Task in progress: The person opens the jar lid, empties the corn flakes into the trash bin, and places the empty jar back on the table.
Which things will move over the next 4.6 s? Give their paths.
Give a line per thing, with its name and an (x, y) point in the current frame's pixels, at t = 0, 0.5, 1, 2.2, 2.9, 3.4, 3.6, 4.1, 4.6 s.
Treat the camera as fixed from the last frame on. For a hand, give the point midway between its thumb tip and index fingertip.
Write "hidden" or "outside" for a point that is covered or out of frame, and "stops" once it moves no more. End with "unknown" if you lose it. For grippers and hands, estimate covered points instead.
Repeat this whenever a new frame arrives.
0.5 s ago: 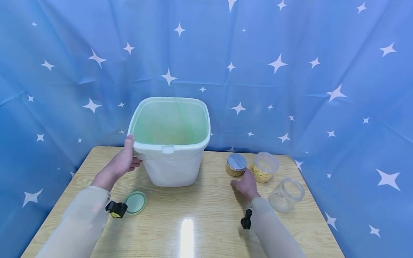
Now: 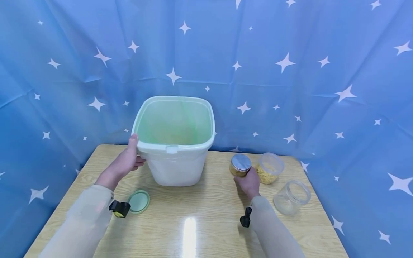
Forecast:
small clear jar of corn flakes: (239, 168) (239, 168) (240, 167) (239, 173) (234, 181) (230, 187) (229, 189) (227, 191) (224, 192)
silver metal jar lid: (241, 161) (241, 162) (241, 162) (239, 166) (234, 174) (230, 181) (228, 183) (227, 185) (224, 187)
left hand: (145, 142) (144, 141) (144, 142) (144, 142) (144, 143) (143, 144) (143, 143) (138, 148) (141, 176)
right hand: (246, 172) (245, 169) (245, 170) (245, 175) (240, 183) (236, 189) (233, 191) (230, 194) (228, 195)

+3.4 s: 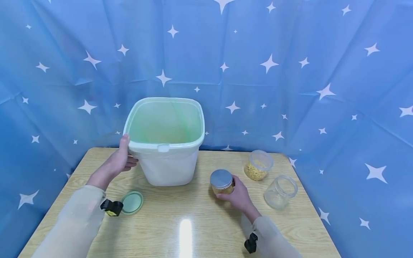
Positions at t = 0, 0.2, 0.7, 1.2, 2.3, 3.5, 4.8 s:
small clear jar of corn flakes: (221, 184) (220, 186) (219, 188) (216, 189) (206, 198) (201, 204) (201, 202)
silver metal jar lid: (221, 178) (220, 180) (218, 182) (215, 184) (203, 192) (194, 201) (194, 198)
left hand: (135, 144) (135, 143) (129, 148) (134, 176) (178, 195) (200, 201) (203, 199)
right hand: (227, 185) (224, 188) (222, 191) (220, 192) (209, 199) (203, 206) (201, 205)

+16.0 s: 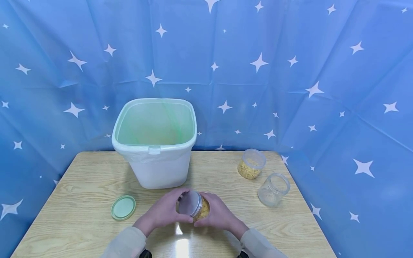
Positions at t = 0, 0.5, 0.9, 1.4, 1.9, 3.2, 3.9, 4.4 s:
silver metal jar lid: (189, 204) (189, 204) (189, 204) (189, 203) (186, 199) (170, 204) (163, 204) (161, 204)
left hand: (196, 204) (195, 205) (195, 205) (196, 203) (193, 200) (176, 206) (170, 204) (168, 203)
right hand: (199, 209) (199, 209) (199, 209) (200, 208) (201, 208) (205, 207) stops

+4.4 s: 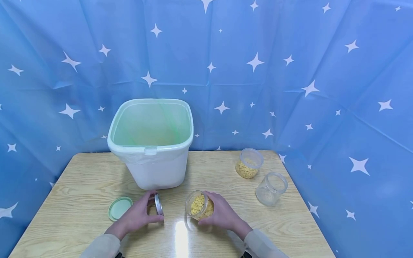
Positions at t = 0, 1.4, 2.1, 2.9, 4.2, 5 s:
small clear jar of corn flakes: (199, 206) (200, 207) (200, 207) (201, 205) (208, 187) (216, 152)
silver metal jar lid: (158, 205) (152, 208) (151, 209) stops
left hand: (165, 204) (157, 209) (155, 211) (148, 192) (119, 146) (120, 150)
right hand: (205, 207) (205, 208) (205, 208) (206, 207) (213, 189) (221, 155)

